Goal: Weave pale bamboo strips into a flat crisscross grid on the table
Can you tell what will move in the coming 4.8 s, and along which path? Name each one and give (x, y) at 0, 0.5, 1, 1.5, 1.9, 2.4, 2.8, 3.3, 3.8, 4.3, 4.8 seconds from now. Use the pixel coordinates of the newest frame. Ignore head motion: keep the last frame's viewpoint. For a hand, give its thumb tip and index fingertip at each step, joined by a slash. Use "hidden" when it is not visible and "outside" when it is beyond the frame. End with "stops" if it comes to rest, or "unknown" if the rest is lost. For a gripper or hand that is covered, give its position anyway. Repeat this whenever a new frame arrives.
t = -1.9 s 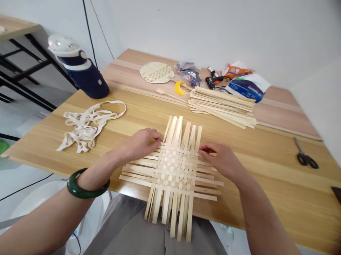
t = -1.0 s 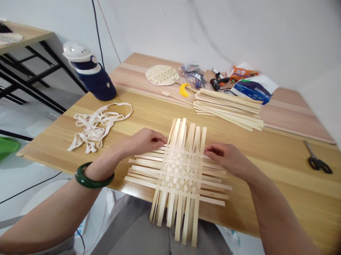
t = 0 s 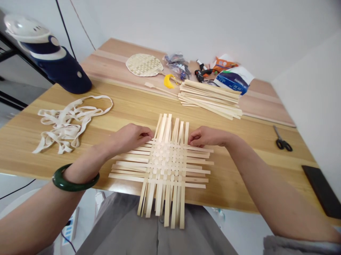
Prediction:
left hand: (152, 138)/(150, 143) (150, 137)/(149, 141) (152, 138)/(152, 138) (151, 138)/(152, 139) (152, 138)/(150, 142) (152, 138)/(147, 146) (152, 140)/(149, 144) (153, 138)/(146, 145) (153, 139)/(142, 145) (155, 141)/(148, 147) (152, 138)/(150, 144)
right hand: (192, 147)/(191, 148) (203, 148)/(201, 152) (206, 151)/(205, 154) (200, 149)/(199, 153) (197, 148)/(194, 152) (194, 148)/(193, 152) (193, 147)/(191, 150) (192, 147)/(193, 151) (189, 146)/(194, 150) (191, 146)/(192, 150) (191, 146)/(191, 149)

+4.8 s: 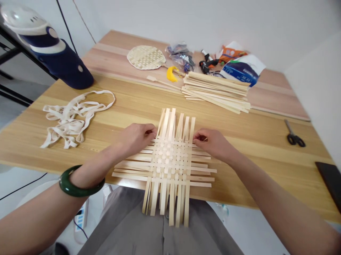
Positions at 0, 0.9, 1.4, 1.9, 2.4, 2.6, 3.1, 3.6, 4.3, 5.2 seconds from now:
woven bamboo strip grid: (171, 160) (171, 160) (171, 160) (176, 141) (178, 133) stops
left hand: (155, 133)/(153, 139) (157, 136)/(146, 139) (156, 137)/(148, 139) (159, 117)/(159, 122) (169, 122)/(173, 115) (175, 126)/(176, 117) (179, 125)/(178, 116) stops
right hand: (195, 141)/(196, 145) (193, 141)/(196, 145) (193, 140)/(198, 145) (200, 122)/(197, 125) (192, 120)/(187, 117) (186, 122)/(183, 118) (185, 122)/(181, 116) (186, 122)/(181, 115) (192, 122)/(188, 117) (192, 121)/(187, 118)

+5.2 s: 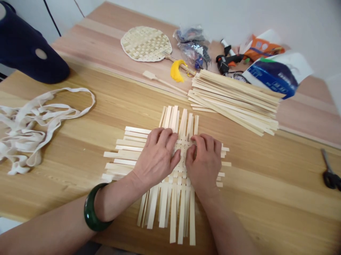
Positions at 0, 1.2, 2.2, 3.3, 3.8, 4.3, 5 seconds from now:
woven bamboo strip grid: (175, 161) (175, 161) (175, 161) (175, 161) (175, 161) (174, 163) (166, 183)
left hand: (178, 150)/(178, 138) (180, 151)/(177, 136) (183, 148)/(177, 138) (176, 143)/(177, 130) (168, 155)/(162, 132) (169, 157)/(163, 133) (170, 177)/(169, 150)
right hand: (196, 146)/(190, 139) (200, 147)/(192, 137) (192, 148)/(185, 132) (205, 149)/(199, 135) (202, 147)/(196, 136) (206, 145)/(203, 142) (202, 173)/(200, 174)

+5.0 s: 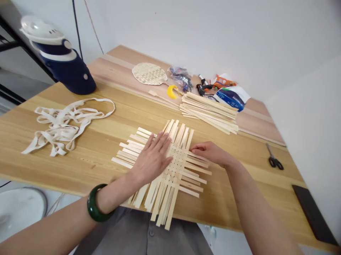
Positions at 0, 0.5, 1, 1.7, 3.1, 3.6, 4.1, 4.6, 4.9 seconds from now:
right hand: (192, 152)/(191, 156) (189, 155)/(192, 159) (191, 157)/(193, 159) (190, 155)/(194, 159) (192, 155)/(192, 154) (183, 158)/(182, 152) (184, 158)/(181, 151) (174, 169)/(182, 152) (177, 168)/(187, 150)

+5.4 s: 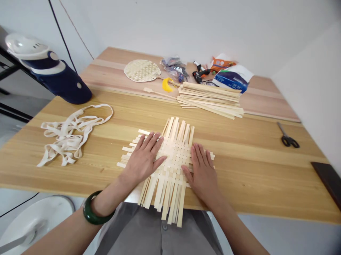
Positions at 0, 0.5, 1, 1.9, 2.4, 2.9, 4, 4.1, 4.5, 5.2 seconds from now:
woven bamboo strip grid: (170, 161) (172, 162) (173, 158) (171, 149) (171, 139) (173, 140) (173, 140) (173, 140) (173, 140) (167, 144)
single pale bamboo strip: hidden hidden hidden hidden hidden hidden (210, 107) (205, 113) (200, 119) (198, 126)
left hand: (166, 156)/(163, 138) (164, 156)/(162, 135) (156, 172)/(155, 139) (149, 170)/(147, 152) unknown
right hand: (183, 165)/(192, 145) (200, 167)/(208, 147) (206, 178)/(206, 158) (182, 182)/(184, 157) (196, 153)/(186, 136) (212, 115)/(208, 111) (217, 110)/(214, 110) (215, 115)/(212, 116) (212, 124)/(210, 127) (213, 138)/(213, 140)

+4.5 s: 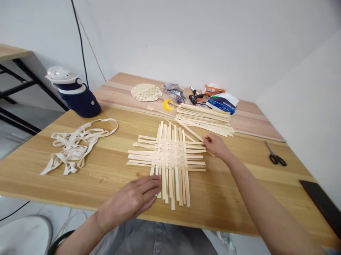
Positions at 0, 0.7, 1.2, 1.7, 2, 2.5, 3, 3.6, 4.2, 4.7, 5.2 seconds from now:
single pale bamboo strip: (195, 135) (193, 142) (219, 119) (219, 115) (187, 153) (171, 171) (173, 166) (207, 152) (189, 139) (198, 156) (189, 180)
left hand: (156, 197)/(162, 193) (142, 201)/(152, 196) (141, 202)/(151, 194) (139, 200)/(150, 194) (139, 191)/(150, 182) (155, 161)/(154, 169) (167, 158)/(166, 169) (169, 152)/(170, 154) (169, 160)/(171, 157) (184, 205)/(189, 190) (167, 140)/(170, 147)
right hand: (205, 140)/(204, 143) (206, 153)/(207, 156) (224, 132)/(226, 135) (224, 125)/(223, 130) (198, 160)/(196, 169) (195, 179)/(196, 189) (180, 164)/(178, 169) (192, 146)/(196, 153) (210, 149)/(202, 156) (195, 151)/(189, 158) (181, 175)/(185, 189)

